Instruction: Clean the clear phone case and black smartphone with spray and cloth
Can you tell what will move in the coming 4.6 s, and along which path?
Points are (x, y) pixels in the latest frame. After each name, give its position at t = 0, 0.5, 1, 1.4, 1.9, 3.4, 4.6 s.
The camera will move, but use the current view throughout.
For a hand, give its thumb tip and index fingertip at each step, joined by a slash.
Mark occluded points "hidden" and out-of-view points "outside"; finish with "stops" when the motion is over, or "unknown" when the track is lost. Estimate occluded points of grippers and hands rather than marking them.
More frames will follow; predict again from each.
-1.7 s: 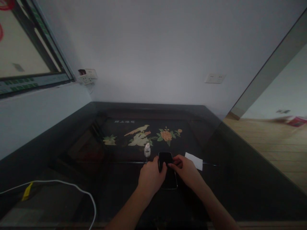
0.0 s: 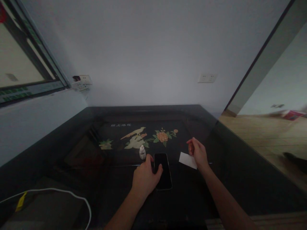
left hand: (159, 165)/(153, 163) (167, 165)/(155, 158) (169, 161)/(157, 156) (169, 161)/(157, 156) (169, 161)/(155, 157) (169, 162)/(156, 156) (153, 160)/(152, 160)
right hand: (192, 138)/(188, 144) (191, 138)/(187, 144) (190, 139)/(185, 145) (188, 139)/(184, 145) (187, 140)/(183, 146) (186, 140)/(182, 147) (167, 156)/(165, 154)

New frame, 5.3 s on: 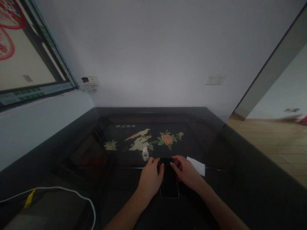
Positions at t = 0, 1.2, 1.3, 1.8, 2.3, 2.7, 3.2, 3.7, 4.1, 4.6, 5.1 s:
black smartphone: (168, 178) (172, 174) (171, 174) (171, 175) (171, 177) (174, 178) (175, 176) (175, 179) (171, 169) (169, 171) (166, 169)
clear patterned phone case: (168, 178) (172, 175) (172, 175) (171, 176) (172, 178) (174, 178) (175, 176) (173, 180) (166, 169) (164, 168) (163, 166)
left hand: (162, 164)/(162, 160) (161, 159)/(162, 153) (160, 159)/(161, 154) (158, 157)/(160, 156) (158, 157)/(163, 159) (161, 158)/(164, 154) (161, 159)/(165, 154) (161, 158)/(161, 162) (163, 161)/(161, 164) (166, 167)/(161, 167) (165, 170)/(160, 167)
right hand: (171, 163)/(170, 160) (171, 162)/(169, 169) (170, 163)/(168, 170) (170, 165)/(167, 171) (170, 166)/(167, 171) (173, 163)/(167, 168) (174, 160)/(167, 164) (171, 164)/(170, 162) (166, 170)/(168, 158) (169, 174)/(168, 160) (169, 173)/(167, 161)

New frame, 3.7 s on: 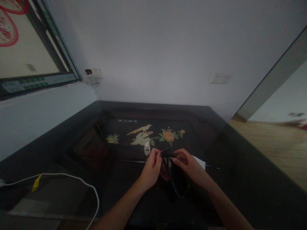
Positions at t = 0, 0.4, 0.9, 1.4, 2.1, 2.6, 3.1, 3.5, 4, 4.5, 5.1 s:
black smartphone: (176, 174) (173, 164) (171, 166) (168, 164) (182, 161) (178, 163) (182, 163) (187, 164) (186, 164) (184, 165) (180, 169)
clear patterned phone case: (174, 174) (168, 164) (165, 163) (164, 161) (170, 175) (168, 178) (172, 175) (170, 172) (164, 168) (157, 166) (157, 166)
left hand: (163, 153)/(163, 157) (165, 156)/(162, 159) (168, 161)/(162, 161) (166, 164)/(161, 162) (163, 158)/(164, 156) (161, 157)/(163, 157) (174, 172)/(163, 152) (174, 173)/(163, 153) (168, 172)/(161, 152) (184, 182)/(179, 161) (179, 193)/(181, 171)
right hand: (172, 159)/(171, 158) (167, 165)/(169, 153) (170, 168)/(169, 156) (170, 167)/(168, 157) (180, 158)/(177, 156) (179, 145)/(175, 145) (182, 144)/(178, 141) (187, 142)/(179, 143) (184, 144)/(179, 144) (185, 143)/(175, 144) (181, 149)/(177, 149)

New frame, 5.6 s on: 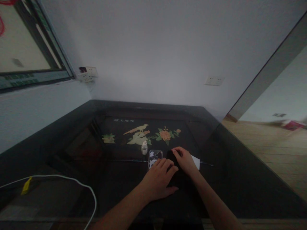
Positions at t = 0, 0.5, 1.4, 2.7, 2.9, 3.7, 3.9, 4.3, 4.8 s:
left hand: (177, 190)/(177, 171) (178, 192)/(175, 171) (177, 192)/(174, 171) (147, 149)/(145, 146) stops
right hand: (174, 150)/(172, 151) (172, 151)/(170, 152) (174, 154)/(169, 154) (150, 148)/(152, 143) (145, 147)/(146, 144) (144, 148)/(145, 145) (146, 147)/(144, 146) (143, 147)/(147, 144) (144, 149)/(144, 144)

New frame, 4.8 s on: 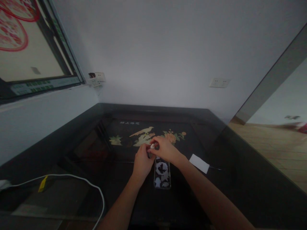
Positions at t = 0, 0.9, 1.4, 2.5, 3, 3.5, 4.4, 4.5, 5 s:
white spray cap with tube: (153, 146) (172, 134) (194, 139) (189, 143) (185, 149) (181, 152) (189, 145) stops
white folded cloth: (199, 164) (199, 164) (199, 164) (175, 162) (176, 167) (175, 167) (176, 171) (176, 172) (175, 175)
left hand: (152, 153)/(152, 149) (155, 154)/(150, 146) (198, 173)/(199, 173) (177, 157)/(177, 160) (175, 161)/(175, 165) (174, 161)/(176, 165) (175, 163)/(174, 165) (175, 165)/(174, 167) (176, 161)/(173, 161)
right hand: (150, 151)/(150, 146) (170, 137)/(168, 132) (194, 139)/(193, 137) (192, 140)/(188, 136) (187, 147)/(184, 146) (183, 150)/(179, 152) (191, 142)/(188, 141) stops

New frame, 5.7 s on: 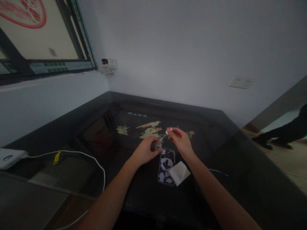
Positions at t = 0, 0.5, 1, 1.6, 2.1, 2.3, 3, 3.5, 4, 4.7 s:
white spray cap with tube: (168, 132) (160, 138) (160, 141) (160, 141) (160, 141) (159, 141) (159, 142) (160, 142) (158, 140) (158, 138)
left hand: (161, 149)/(160, 143) (161, 149)/(159, 145) (160, 149)/(160, 144) (161, 149)/(160, 143) (160, 149)/(159, 144) (160, 149)/(160, 143) (161, 149)/(158, 145) (161, 149)/(159, 144) (159, 147)/(158, 142) (164, 158)/(158, 162)
right hand: (168, 130)/(167, 130) (159, 140)/(159, 138) (158, 143)/(158, 141) (162, 144)/(155, 138) (159, 145)/(152, 138) (160, 143)/(153, 140) (162, 144)/(156, 143) (161, 144)/(159, 143) (160, 140)/(166, 142) (180, 166)/(179, 163)

